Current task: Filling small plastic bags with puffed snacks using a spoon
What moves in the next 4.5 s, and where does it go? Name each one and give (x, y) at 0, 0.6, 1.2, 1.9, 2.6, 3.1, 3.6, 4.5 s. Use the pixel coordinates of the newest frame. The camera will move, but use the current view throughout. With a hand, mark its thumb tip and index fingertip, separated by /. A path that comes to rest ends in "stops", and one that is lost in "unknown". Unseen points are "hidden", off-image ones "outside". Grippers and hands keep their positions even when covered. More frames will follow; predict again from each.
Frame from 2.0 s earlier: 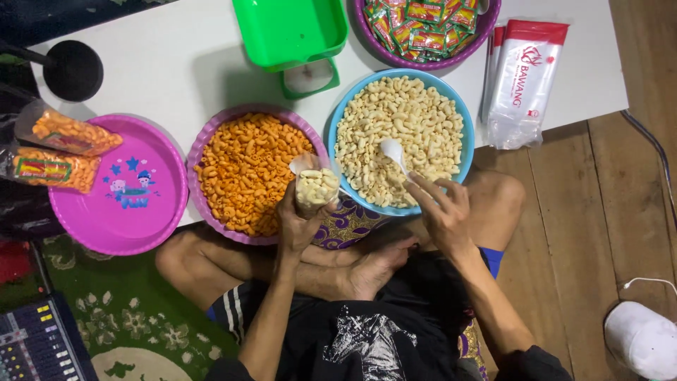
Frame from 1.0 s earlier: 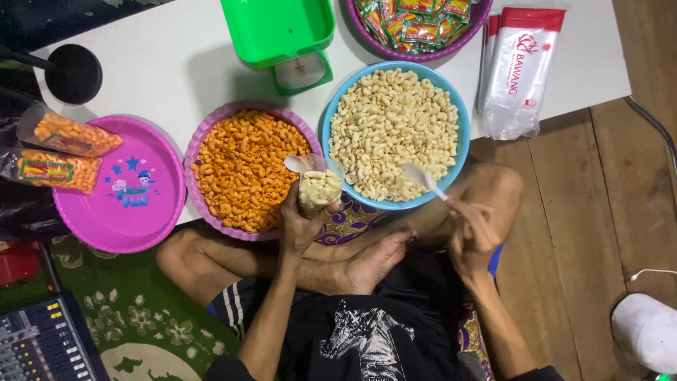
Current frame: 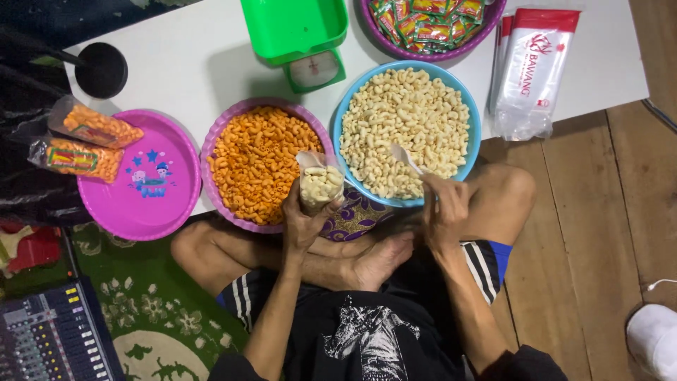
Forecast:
small clear plastic bag of pale puffed snacks: (320, 184) (315, 189) (310, 188) (317, 187) (339, 190) (342, 190) (351, 193) (362, 200)
white plastic spoon: (414, 166) (409, 188) (402, 186) (395, 184) (453, 159) (442, 158) (460, 167) (381, 204)
left hand: (344, 207)/(315, 177) (338, 209)/(313, 182) (334, 208)/(304, 181) (339, 207)/(311, 180) (363, 210)/(335, 179) (367, 211)/(336, 179) (374, 214)/(349, 181) (381, 229)/(360, 188)
right hand: (426, 181)/(421, 177) (428, 209)/(429, 206) (421, 204)/(415, 200) (415, 201)/(409, 195) (473, 170)/(468, 165) (461, 164)/(455, 161) (489, 176)/(484, 171) (426, 228)/(413, 226)

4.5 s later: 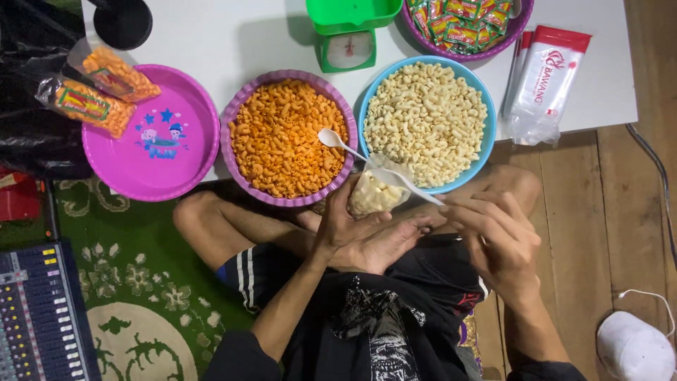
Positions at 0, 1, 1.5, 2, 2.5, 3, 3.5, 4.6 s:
small clear plastic bag of pale puffed snacks: (378, 189) (379, 193) (378, 196) (369, 191) (369, 194) (379, 189) (395, 186) (394, 180)
white plastic spoon: (413, 187) (401, 191) (411, 187) (505, 144) (477, 162) (485, 166) (465, 190) (439, 196)
left hand: (394, 219)/(376, 177) (392, 222)/(376, 180) (390, 224)/(374, 178) (382, 217)/(365, 175) (384, 220)/(365, 184) (398, 215)/(376, 180) (412, 214)/(395, 171) (408, 213)/(390, 164)
right hand: (457, 213)/(443, 211) (448, 219)/(442, 213) (460, 209)/(454, 202) (539, 162)/(547, 149) (493, 174)/(491, 171) (507, 174)/(504, 171) (499, 208)/(502, 200) (477, 215)/(477, 212)

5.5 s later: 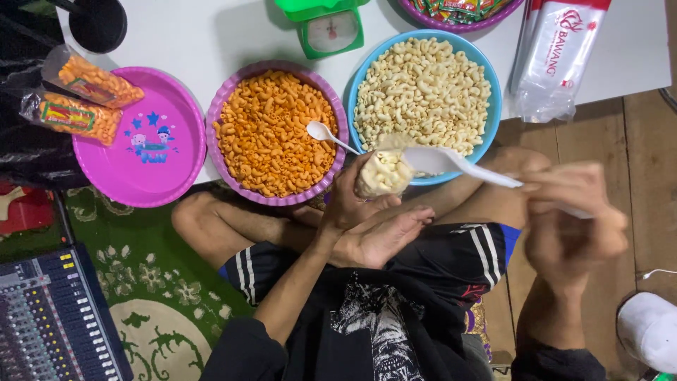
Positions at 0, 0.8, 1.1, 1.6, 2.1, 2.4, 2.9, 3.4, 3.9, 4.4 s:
white plastic spoon: (476, 171) (482, 146) (487, 139) (478, 136) (469, 135) (472, 131) (462, 135) (489, 145) (455, 169) (442, 184)
left hand: (400, 204)/(382, 155) (379, 191)/(369, 156) (389, 196)/(367, 156) (390, 192)/(371, 156) (392, 191)/(375, 158) (393, 191)/(375, 159) (390, 190)/(374, 161) (388, 193)/(376, 155) (403, 198)/(389, 151) (397, 201)/(388, 152)
right hand: (531, 186)/(537, 190) (508, 152)/(504, 148) (508, 148)/(502, 146) (503, 147)/(499, 140) (490, 141)/(485, 136) (493, 143)/(488, 138) (483, 141)/(478, 137) (516, 153)/(516, 146) (495, 183)/(497, 178) (502, 206)/(490, 203)

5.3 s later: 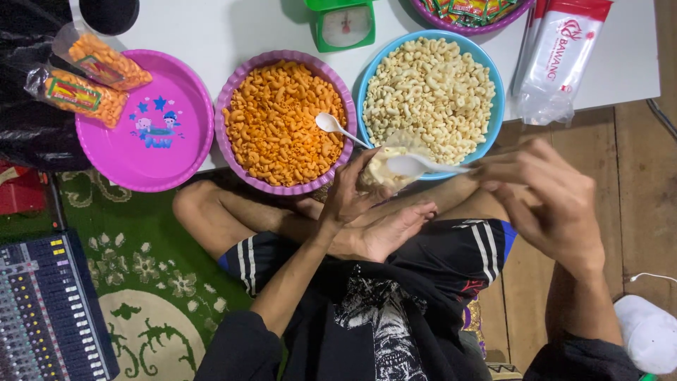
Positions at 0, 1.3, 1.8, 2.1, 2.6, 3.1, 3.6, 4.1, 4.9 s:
small clear plastic bag of pale puffed snacks: (388, 167) (384, 168) (348, 112) (349, 108) (368, 141) (365, 152) (364, 154) (366, 156) (367, 159)
white plastic spoon: (439, 167) (451, 160) (526, 99) (507, 122) (504, 141) (480, 137) (477, 139) (479, 132) (487, 136)
left hand: (390, 193)/(384, 148) (385, 193)/(384, 151) (352, 135)/(349, 104) (363, 137)/(351, 96) (386, 172)/(364, 131) (386, 179)/(359, 143) (387, 180)/(360, 145) (387, 183)/(361, 146) (386, 185)/(362, 150)
right hand: (481, 189)/(482, 186) (502, 185)/(501, 182) (557, 113)/(555, 108) (532, 134)/(531, 127) (523, 150)/(522, 145) (498, 147)/(493, 142) (502, 149)/(498, 145) (498, 141)/(493, 136) (510, 147)/(506, 142)

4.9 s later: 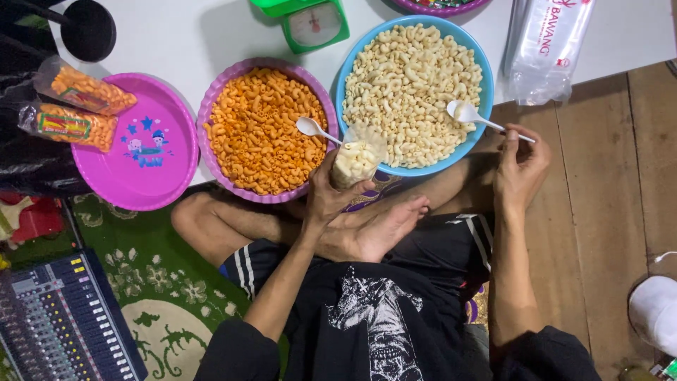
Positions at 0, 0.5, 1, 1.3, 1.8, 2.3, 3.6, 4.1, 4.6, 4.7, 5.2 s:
small clear plastic bag of pale puffed snacks: (357, 160) (358, 160) (364, 160) (365, 161) (369, 163) (366, 167) (358, 153) (350, 130) (346, 124) (345, 123) (337, 129)
white plastic spoon: (487, 122) (470, 118) (478, 129) (477, 136) (396, 164) (409, 159) (514, 121) (492, 132) (496, 132) (495, 129) (497, 117)
left hand: (377, 185)/(351, 151) (377, 186)/(351, 150) (381, 186)/(356, 151) (381, 189)/(359, 150) (386, 194)/(365, 151) (383, 198)/(363, 153) (364, 182)/(356, 144) (358, 159)/(342, 116) (350, 145)/(337, 111) (347, 148)/(335, 112) (361, 156)/(332, 117)
right hand: (512, 131)/(508, 127) (489, 125)/(485, 118) (508, 136)/(504, 131) (512, 146)/(511, 140) (436, 188)/(427, 183) (459, 186)/(449, 178) (551, 142)/(553, 133) (514, 145)/(512, 137) (519, 144)/(517, 139) (517, 142)/(515, 137) (518, 133)/(517, 126)

